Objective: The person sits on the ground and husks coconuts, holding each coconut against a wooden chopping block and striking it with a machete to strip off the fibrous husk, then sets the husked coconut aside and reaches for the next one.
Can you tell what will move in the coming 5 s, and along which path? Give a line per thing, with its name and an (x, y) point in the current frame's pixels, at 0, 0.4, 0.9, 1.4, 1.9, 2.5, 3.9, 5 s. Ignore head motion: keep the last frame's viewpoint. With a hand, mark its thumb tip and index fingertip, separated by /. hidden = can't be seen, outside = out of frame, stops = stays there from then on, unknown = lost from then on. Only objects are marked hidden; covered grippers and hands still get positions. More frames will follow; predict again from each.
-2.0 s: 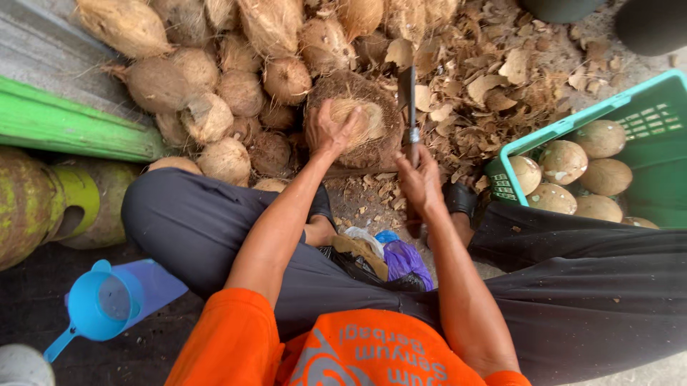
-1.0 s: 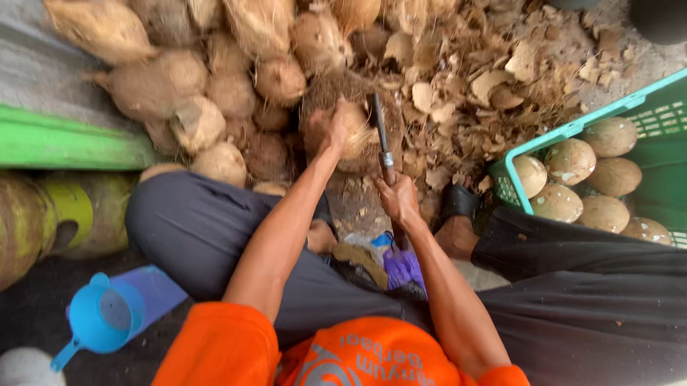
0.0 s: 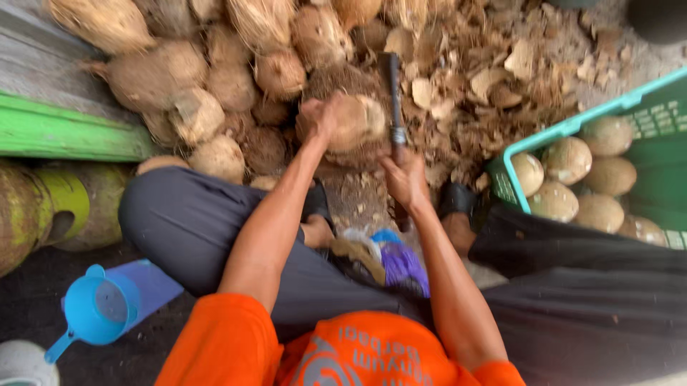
wooden-handled machete: (398, 136) (383, 157) (383, 154) (424, 122) (415, 125) (382, 157) (422, 146) (405, 142)
left hand: (346, 105)/(333, 119) (334, 96)/(329, 105) (340, 100)/(330, 105) (336, 97)/(327, 118) (335, 102)/(328, 124) (339, 98)/(326, 110) (335, 93)/(326, 102) (353, 96)/(335, 86)
right hand: (382, 159)/(386, 170) (377, 166)/(381, 178) (368, 178)/(375, 187) (390, 149)/(395, 168) (384, 151)/(388, 172) (370, 177)/(374, 183) (408, 161)/(417, 171) (363, 147)/(359, 134)

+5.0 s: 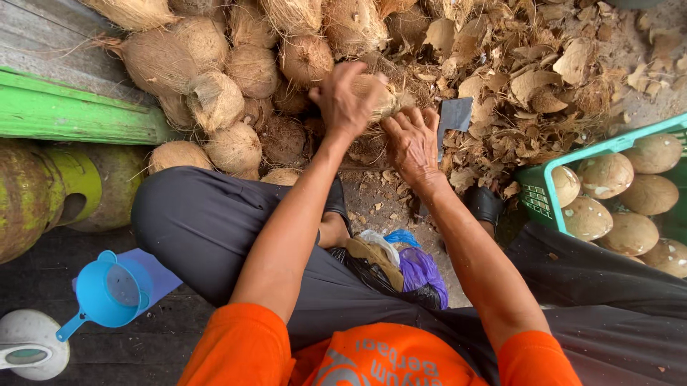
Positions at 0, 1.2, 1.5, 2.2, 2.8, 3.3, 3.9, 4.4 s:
fibrous brown coconut: (366, 99) (366, 100) (365, 87) (383, 101) (384, 111) (380, 110) (370, 109) (369, 114)
strip of coconut husk: (398, 109) (393, 117) (385, 113) (391, 134) (389, 146) (379, 170) (370, 189) hidden
left hand: (379, 81)/(360, 70) (385, 86)/(367, 82) (385, 79)/(367, 59) (407, 95)/(391, 78) (410, 111)/(391, 95) (398, 89)/(378, 98) (396, 97)/(373, 84) (398, 96)/(358, 79)
right hand: (386, 138)/(383, 124) (401, 122)/(398, 93) (389, 115)/(402, 114) (396, 137)/(397, 138) (388, 156)/(395, 150) (384, 192)/(390, 190) (386, 230)/(384, 216) (579, 81)/(590, 43)

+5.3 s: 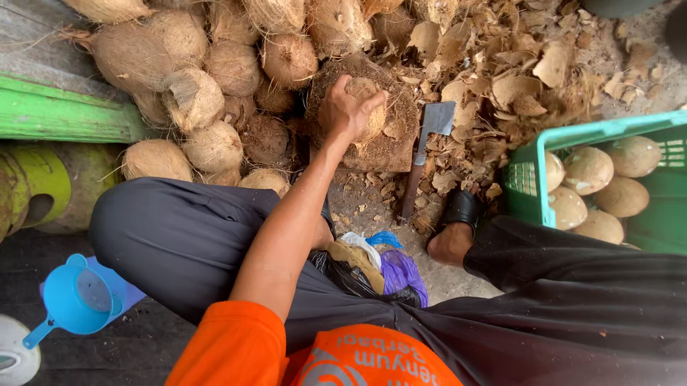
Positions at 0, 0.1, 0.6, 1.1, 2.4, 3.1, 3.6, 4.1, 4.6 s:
wooden-handled machete: (421, 155) (421, 155) (421, 155) (421, 155) (470, 141) (417, 158) (428, 151) (416, 153) (413, 158)
green plastic crate of husked coconuts: (612, 184) (623, 178) (616, 198) stops
left hand: (384, 95)/(348, 78) (381, 93)/(355, 82) (379, 83)/(342, 76) (355, 80)/(344, 77) (357, 87)/(353, 105) stops
right hand: (461, 192)/(464, 168) (464, 200)/(465, 177) (625, 257)/(627, 251) (410, 171)/(432, 155) (433, 163)/(432, 171) (400, 170)/(404, 181) (404, 167)/(407, 179) (397, 168)/(398, 174) (397, 164)/(399, 177)

